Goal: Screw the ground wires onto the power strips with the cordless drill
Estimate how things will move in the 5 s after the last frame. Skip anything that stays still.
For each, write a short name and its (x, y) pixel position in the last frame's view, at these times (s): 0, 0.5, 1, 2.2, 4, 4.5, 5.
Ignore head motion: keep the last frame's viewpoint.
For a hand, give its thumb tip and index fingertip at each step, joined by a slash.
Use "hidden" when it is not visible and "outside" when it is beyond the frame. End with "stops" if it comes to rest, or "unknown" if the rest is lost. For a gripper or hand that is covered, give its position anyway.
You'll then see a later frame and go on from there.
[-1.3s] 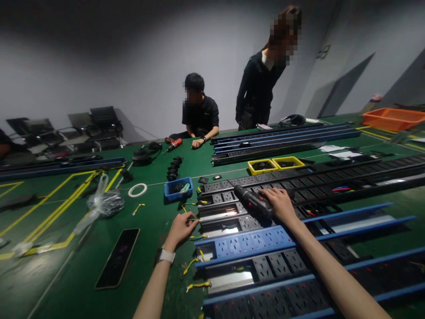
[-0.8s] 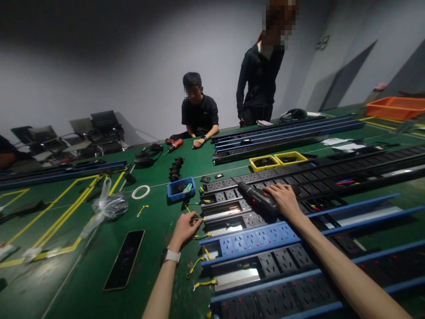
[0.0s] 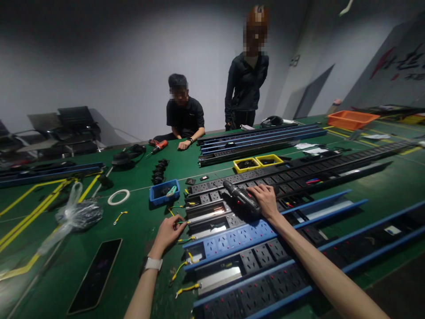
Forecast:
black cordless drill: (243, 201) (265, 189) (271, 219) (269, 228) hidden hidden (269, 234)
black drill battery: hidden hidden outside outside outside (28, 317) (28, 317)
left hand: (187, 222)/(183, 224) (187, 220)/(183, 210) (256, 296)/(255, 295) outside/(255, 318) (40, 304)/(20, 314) outside outside
right hand: (253, 193)/(247, 189) (253, 194)/(257, 181) (260, 242)/(253, 249) (280, 253)/(267, 232) unknown

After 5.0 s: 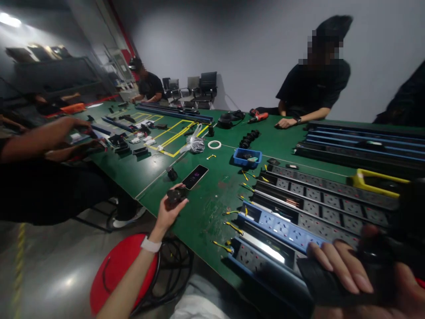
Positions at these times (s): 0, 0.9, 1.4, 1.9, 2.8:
black cordless drill: (379, 270) (408, 290) (398, 286) (389, 278) (383, 284)
black drill battery: (175, 198) (284, 286) (284, 288) (284, 290) (323, 304)
left hand: (187, 200)/(182, 187) (272, 281)/(289, 286) unknown
right hand: (397, 268)/(397, 246) (408, 283)/(393, 248) (406, 285)/(391, 251) (398, 278)/(379, 244) (375, 273)/(363, 245)

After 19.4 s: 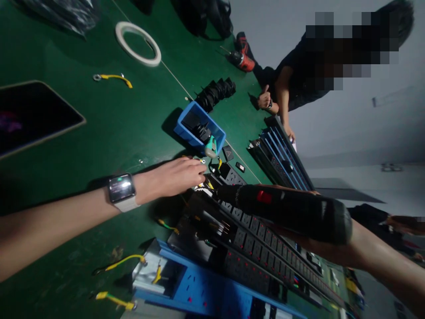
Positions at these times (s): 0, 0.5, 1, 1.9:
black cordless drill: (276, 204) (273, 206) (269, 192) (267, 197)
right hand: (280, 221)/(258, 199) (279, 230)/(254, 199) (270, 216)/(259, 205) (266, 227)/(262, 213)

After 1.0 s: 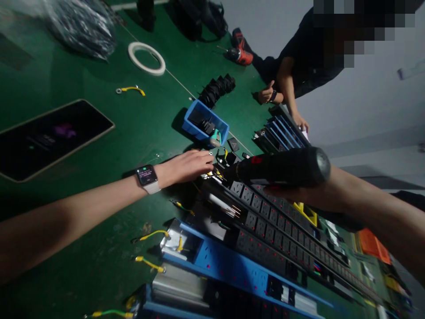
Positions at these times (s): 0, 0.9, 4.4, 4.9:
left hand: (203, 166)/(205, 173) (206, 174)/(208, 172) stops
right hand: (271, 188)/(262, 182) (268, 198)/(265, 188) (270, 201)/(266, 178) (270, 199)/(263, 174)

